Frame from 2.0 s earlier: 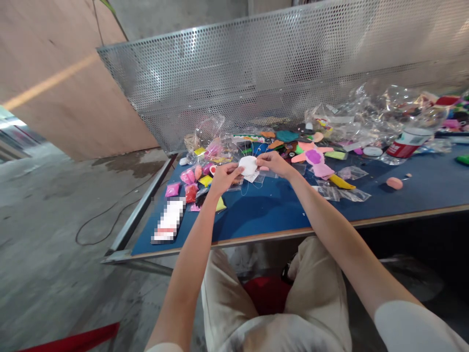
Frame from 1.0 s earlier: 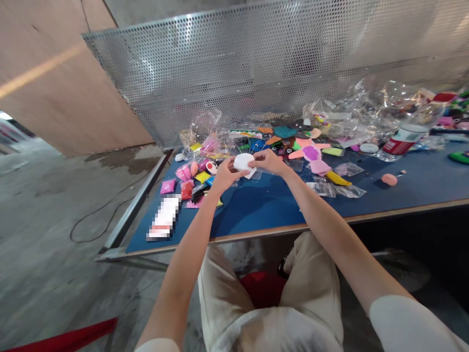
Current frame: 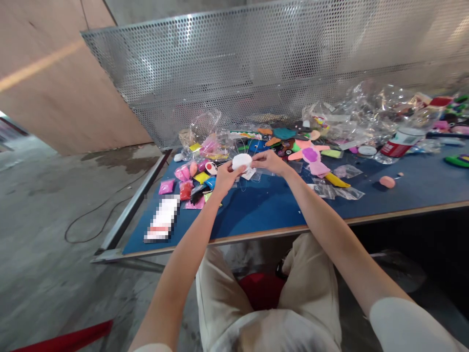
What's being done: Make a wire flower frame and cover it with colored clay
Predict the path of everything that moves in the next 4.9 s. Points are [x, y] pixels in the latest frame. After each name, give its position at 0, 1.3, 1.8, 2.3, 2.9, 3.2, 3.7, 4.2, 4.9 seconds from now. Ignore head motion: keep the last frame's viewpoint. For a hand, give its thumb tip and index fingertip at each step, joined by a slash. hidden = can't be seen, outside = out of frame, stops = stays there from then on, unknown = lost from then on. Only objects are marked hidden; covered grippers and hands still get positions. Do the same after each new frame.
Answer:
left hand: [249, 167]/[243, 163] [250, 169]/[241, 162] [248, 164]/[243, 166] [234, 157]/[230, 158] [246, 168]/[242, 162] [235, 159]/[233, 156] [240, 163]/[235, 157] [240, 163]/[236, 159] [235, 162]/[226, 144]
right hand: [248, 166]/[248, 166] [245, 167]/[246, 165] [245, 163]/[245, 163] [252, 151]/[254, 154] [241, 157]/[242, 153] [245, 142]/[245, 141] [240, 155]/[240, 151] [239, 156]/[238, 152] [243, 156]/[244, 154]

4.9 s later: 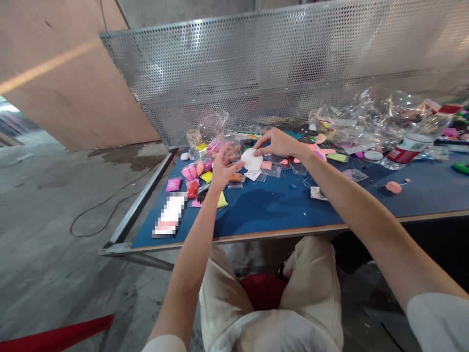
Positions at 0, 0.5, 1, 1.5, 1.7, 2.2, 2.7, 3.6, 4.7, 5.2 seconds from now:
wire flower frame with white clay center: [251, 159] [256, 167] [255, 171] [254, 171] [257, 169] [255, 161] [248, 159] [246, 155] [250, 146] [243, 149]
left hand: [244, 161]/[235, 144] [251, 161]/[248, 152] [253, 164]/[253, 158] [252, 165]/[253, 163] [255, 169]/[254, 161] [242, 156]/[228, 146] [248, 163]/[246, 163] [250, 166]/[246, 164] [249, 159]/[250, 164] [247, 158]/[247, 165]
right hand: [252, 156]/[253, 154] [251, 162]/[248, 157] [256, 152]/[258, 156] [252, 154]/[255, 159] [255, 153]/[257, 157] [261, 142]/[264, 148] [265, 142]/[261, 144] [250, 163]/[252, 166] [254, 158]/[253, 163] [249, 164]/[246, 170]

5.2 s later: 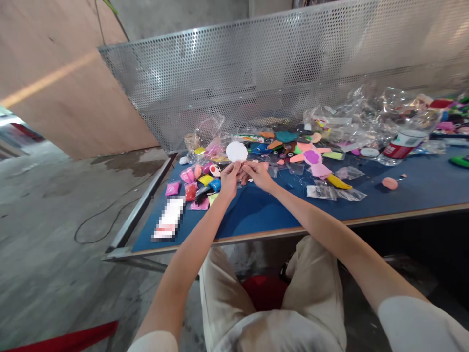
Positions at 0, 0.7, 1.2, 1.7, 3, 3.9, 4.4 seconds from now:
wire flower frame with white clay center: [237, 152] [231, 154] [239, 160] [240, 161] [244, 162] [245, 165] [248, 161]
left hand: [241, 160]/[242, 167] [240, 159]/[237, 163] [251, 169]/[246, 168] [248, 167]/[245, 167] [242, 165]/[241, 162] [243, 166]/[239, 160] [235, 160]/[232, 152]
right hand: [243, 166]/[242, 172] [242, 170]/[239, 171] [252, 155]/[245, 158] [253, 155]/[245, 158] [250, 165]/[249, 158] [247, 169]/[249, 167] [249, 165]/[250, 161]

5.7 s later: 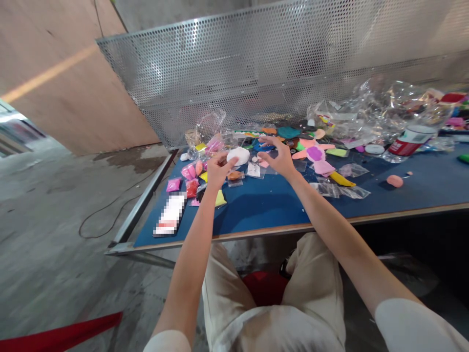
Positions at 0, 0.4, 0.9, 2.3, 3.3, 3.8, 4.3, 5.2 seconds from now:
wire flower frame with white clay center: [238, 156] [241, 157] [243, 155] [252, 165] [242, 163] [241, 157] [239, 158] [247, 159]
left hand: [239, 159]/[234, 156] [243, 162]/[240, 158] [247, 165]/[244, 159] [244, 167]/[247, 163] [246, 165]/[242, 166] [245, 160]/[242, 159] stops
right hand: [255, 155]/[255, 142] [252, 156]/[251, 156] [253, 154]/[253, 154] unknown

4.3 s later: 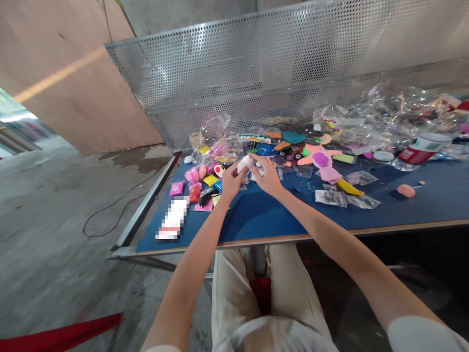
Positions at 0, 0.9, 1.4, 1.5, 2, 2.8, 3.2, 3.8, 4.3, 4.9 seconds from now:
wire flower frame with white clay center: [244, 163] [253, 165] [252, 163] [251, 162] [246, 160] [249, 165] [251, 168] [255, 168] [254, 168] [253, 165]
left hand: [250, 167]/[249, 161] [250, 167]/[248, 162] [251, 168]/[248, 161] [249, 167]/[247, 159] [246, 165]/[243, 160] [248, 169]/[251, 165] [251, 172]/[251, 166] [255, 176]/[250, 169] [252, 173]/[248, 173] [239, 161]/[239, 164]
right hand: [249, 165]/[245, 155] [256, 157]/[252, 156] [257, 158]/[256, 150] [260, 157]/[258, 150] [254, 163]/[249, 151] [253, 165]/[249, 163] [253, 168]/[247, 163] [257, 162]/[252, 163] [260, 174]/[254, 159] [260, 172]/[256, 158]

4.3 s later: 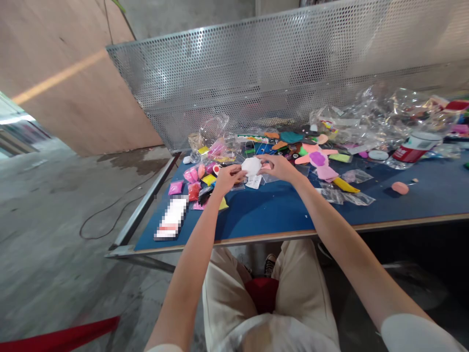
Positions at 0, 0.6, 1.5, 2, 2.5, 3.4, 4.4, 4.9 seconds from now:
wire flower frame with white clay center: [251, 166] [251, 163] [243, 162] [250, 152] [249, 152] [244, 158] [257, 196] [257, 196]
left hand: [250, 171]/[246, 172] [236, 159]/[237, 163] [237, 158]/[238, 161] [241, 161]/[238, 176] [240, 158]/[236, 166] [250, 165]/[245, 162] [237, 202]/[233, 196] [263, 226]/[260, 191]
right hand: [258, 173]/[252, 158] [257, 170]/[254, 157] [250, 168]/[247, 156] [256, 161]/[256, 150] [253, 161]/[255, 151] [249, 165]/[251, 156] [285, 205]/[280, 206] [262, 227]/[258, 186]

